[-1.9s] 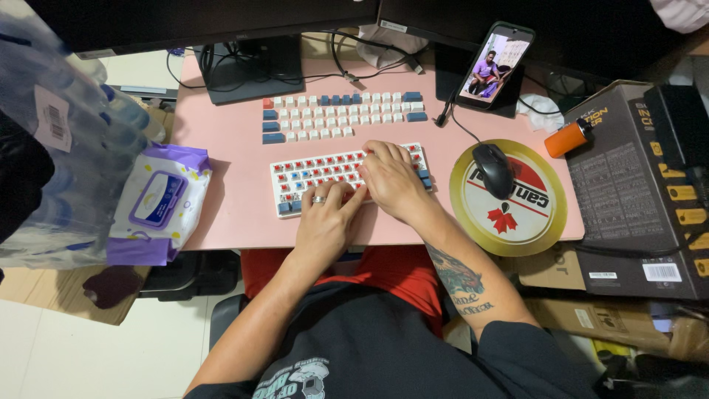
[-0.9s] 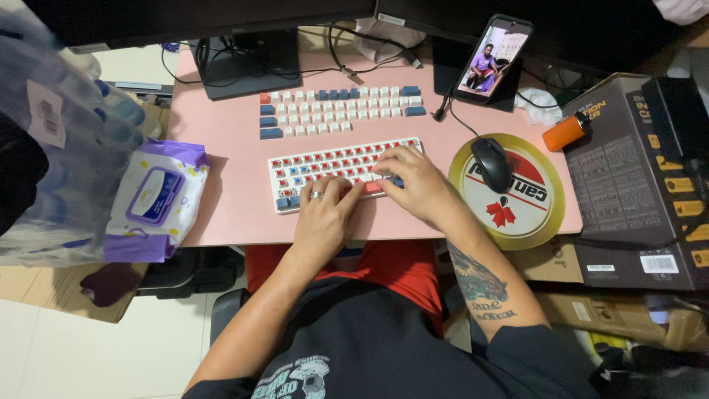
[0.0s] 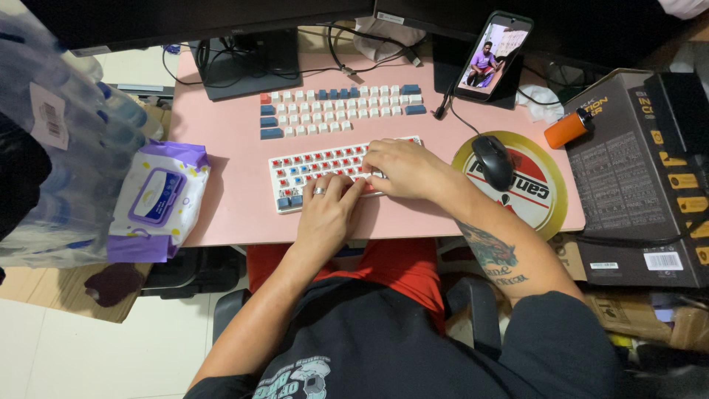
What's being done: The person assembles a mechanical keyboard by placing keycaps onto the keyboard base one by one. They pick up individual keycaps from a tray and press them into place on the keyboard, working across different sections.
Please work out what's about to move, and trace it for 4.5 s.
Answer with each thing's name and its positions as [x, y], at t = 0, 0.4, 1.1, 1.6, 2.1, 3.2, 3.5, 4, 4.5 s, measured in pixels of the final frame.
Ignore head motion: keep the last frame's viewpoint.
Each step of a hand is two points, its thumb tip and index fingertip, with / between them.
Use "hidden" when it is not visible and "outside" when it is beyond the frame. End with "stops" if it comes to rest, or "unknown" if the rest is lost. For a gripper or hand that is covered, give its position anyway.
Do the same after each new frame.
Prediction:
left hand: [356, 199]/[362, 177] [354, 199]/[361, 178] [355, 201]/[361, 177] [356, 199]/[359, 180] [186, 143]/[169, 124] [177, 194]/[162, 171] [212, 215]/[198, 180] [363, 200]/[373, 178] [360, 202]/[370, 179]

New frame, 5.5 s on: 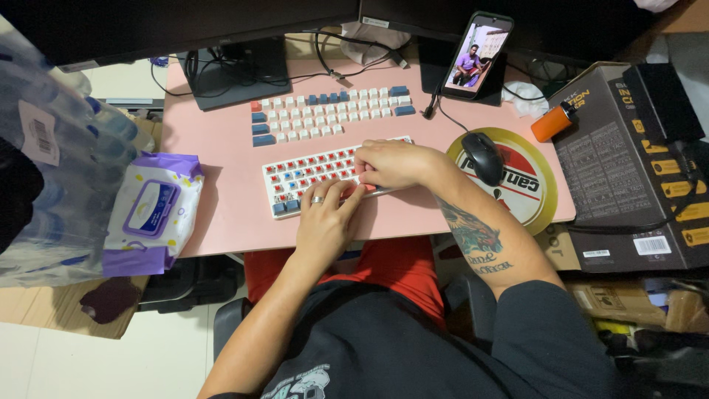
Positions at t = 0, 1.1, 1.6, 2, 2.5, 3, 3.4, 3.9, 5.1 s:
small white keycap: hidden hidden hidden hidden hidden hidden hidden [360, 177] [350, 134]
right hand: [365, 180]/[367, 176] [360, 180]/[364, 167] [360, 186]/[367, 170] [361, 179]/[360, 164] [360, 188]/[363, 170] [361, 183]/[363, 170] [366, 188]/[366, 174] [362, 190]/[369, 173] [354, 133]/[352, 127]

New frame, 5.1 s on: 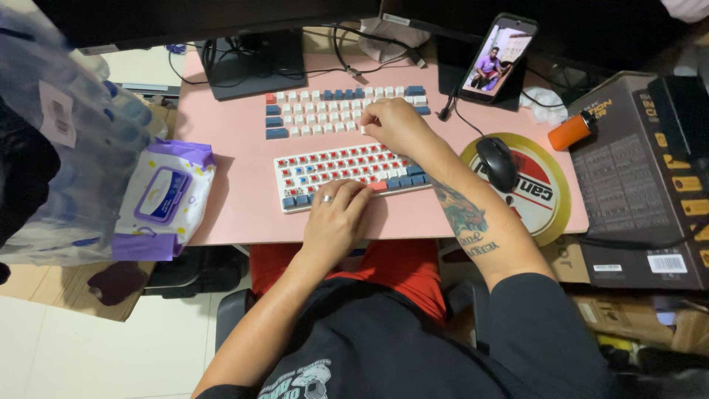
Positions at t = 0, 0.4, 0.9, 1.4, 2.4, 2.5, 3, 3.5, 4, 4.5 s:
right hand: [367, 129]/[365, 122] [365, 129]/[367, 121] [364, 128]/[366, 120] [364, 127]/[365, 119] [365, 126]/[365, 118] [368, 127]/[369, 117] [385, 184]/[380, 171] [380, 165]/[383, 165] [375, 168]/[379, 167] [384, 184]/[384, 170]

